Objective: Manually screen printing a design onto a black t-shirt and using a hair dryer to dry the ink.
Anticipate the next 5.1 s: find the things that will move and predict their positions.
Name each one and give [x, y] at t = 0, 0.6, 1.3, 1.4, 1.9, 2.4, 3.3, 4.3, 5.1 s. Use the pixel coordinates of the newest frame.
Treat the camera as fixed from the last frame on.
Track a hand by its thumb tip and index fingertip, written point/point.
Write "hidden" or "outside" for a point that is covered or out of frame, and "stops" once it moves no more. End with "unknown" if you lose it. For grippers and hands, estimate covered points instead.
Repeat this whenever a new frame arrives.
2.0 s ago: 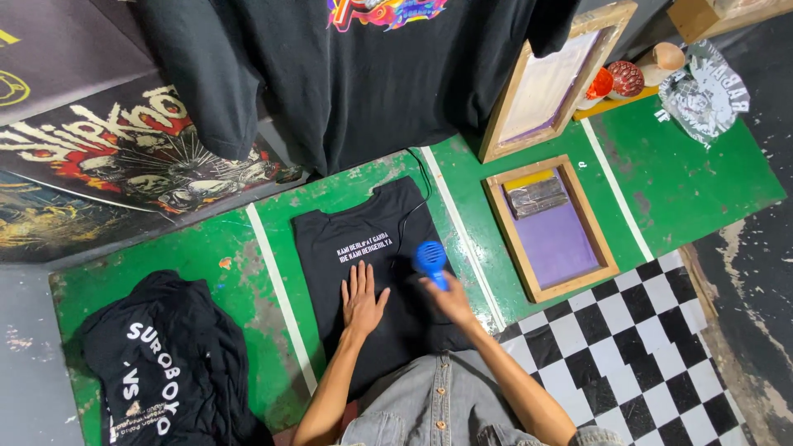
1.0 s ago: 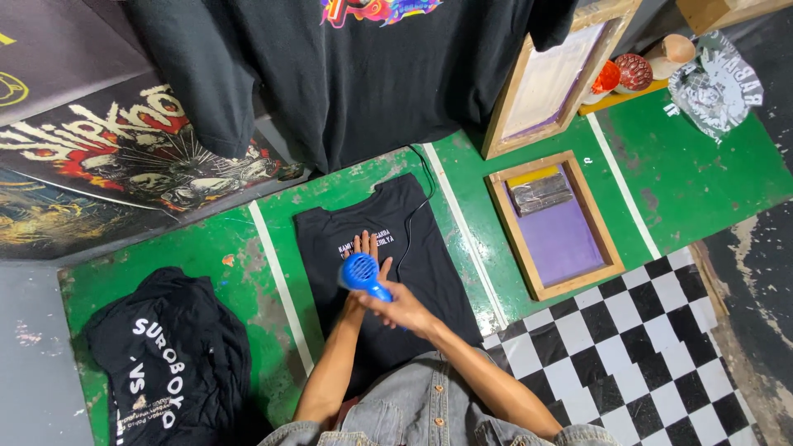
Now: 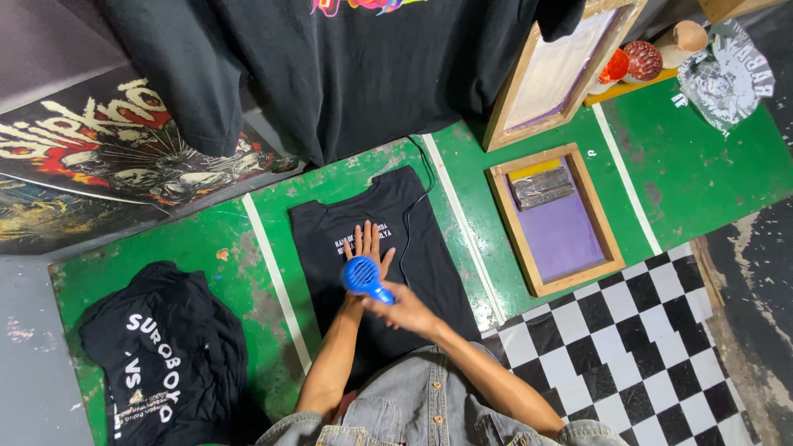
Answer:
blue hair dryer: [364, 279] [455, 239] [368, 265] [339, 282] [421, 252] [480, 250] [398, 259] [335, 279] [467, 254]
left hand: [393, 249]/[375, 224] [387, 271]/[370, 247] [390, 269]/[377, 246] [391, 253]/[375, 230] [387, 267]/[370, 242] [382, 286]/[365, 263] [388, 273]/[376, 239] [393, 251]/[378, 225] [385, 278]/[370, 253]
right hand: [364, 302]/[371, 301] [443, 255]/[447, 263] [369, 292]/[373, 284] [346, 309]/[350, 308] [411, 272]/[417, 279] [466, 263]/[468, 271] [390, 279]/[396, 282] [337, 304]/[342, 300] [453, 268]/[457, 274]

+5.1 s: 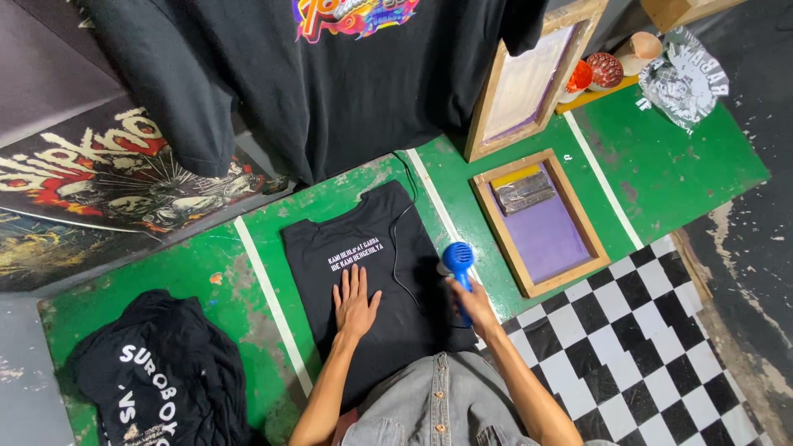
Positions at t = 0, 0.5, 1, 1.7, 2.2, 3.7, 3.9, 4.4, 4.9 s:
blue hair dryer: [458, 263] [393, 277] [313, 313] [470, 259] [325, 311] [326, 307] [368, 284] [479, 258] [333, 313]
left hand: [379, 293]/[363, 269] [384, 281]/[366, 257] [381, 256]/[363, 236] [397, 300]/[381, 277] [397, 259]/[378, 237] [395, 251]/[378, 230] [393, 269]/[376, 242] [381, 305]/[366, 282] [393, 256]/[378, 235]
right hand: [446, 278]/[450, 284] [390, 298]/[395, 298] [323, 335]/[338, 327] [461, 275]/[466, 283] [328, 334]/[338, 332] [333, 333]/[341, 330] [369, 307]/[375, 308] [465, 273]/[469, 280] [339, 339]/[346, 337]

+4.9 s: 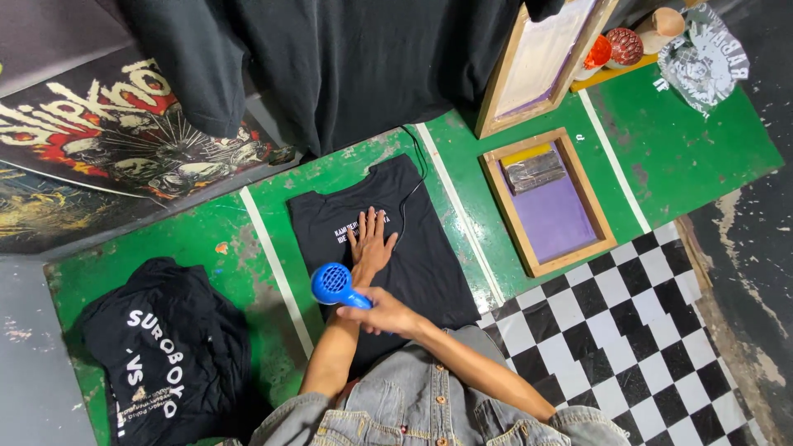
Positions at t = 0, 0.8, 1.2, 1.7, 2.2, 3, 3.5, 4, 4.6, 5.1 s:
blue hair dryer: [336, 286] [492, 233] [398, 227] [380, 246] [484, 225] [370, 253] [473, 222] [340, 260] [474, 225] [378, 242]
left hand: [395, 235]/[380, 212] [382, 282]/[368, 257] [388, 249]/[374, 227] [389, 240]/[372, 217] [386, 280]/[371, 257] [384, 243]/[368, 218] [379, 279]/[363, 255] [379, 234]/[361, 211] [379, 281]/[362, 257] [377, 250]/[357, 228]
right hand: [341, 311]/[348, 310] [475, 247]/[477, 255] [389, 248]/[395, 254] [375, 267]/[382, 270] [468, 240]/[470, 248] [368, 274]/[375, 278] [459, 236]/[462, 245] [346, 283]/[353, 283] [462, 239]/[467, 248] [373, 261]/[382, 267]

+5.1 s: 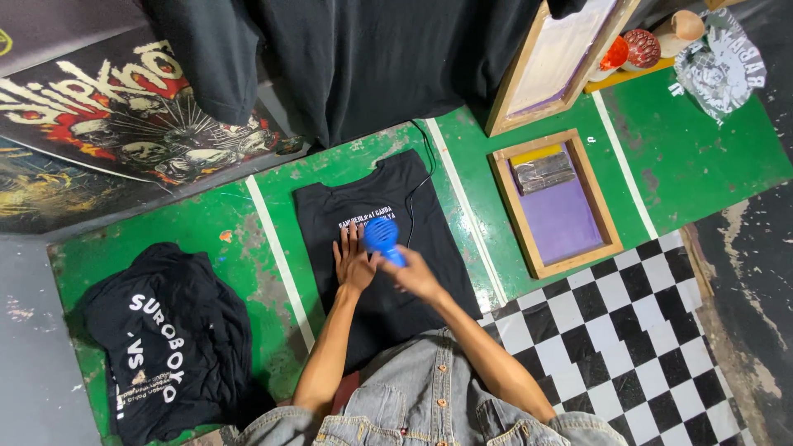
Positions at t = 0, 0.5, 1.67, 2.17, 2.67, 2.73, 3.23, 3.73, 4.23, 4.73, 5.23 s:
blue hair dryer: [383, 239] [394, 240] [333, 273] [479, 226] [356, 244] [332, 259] [406, 233] [458, 225] [321, 285] [468, 231] [426, 236]
left hand: [381, 247]/[361, 225] [375, 250]/[357, 224] [374, 246]/[354, 224] [379, 283]/[359, 260] unknown
right hand: [378, 259]/[386, 265] [388, 260]/[394, 264] [337, 298]/[340, 294] [465, 238]/[468, 246] [389, 251]/[395, 258] [392, 250]/[398, 257] [433, 242]/[437, 250] [443, 241]/[447, 249] [330, 308]/[339, 305] [457, 246]/[461, 253] [414, 256]/[419, 262]

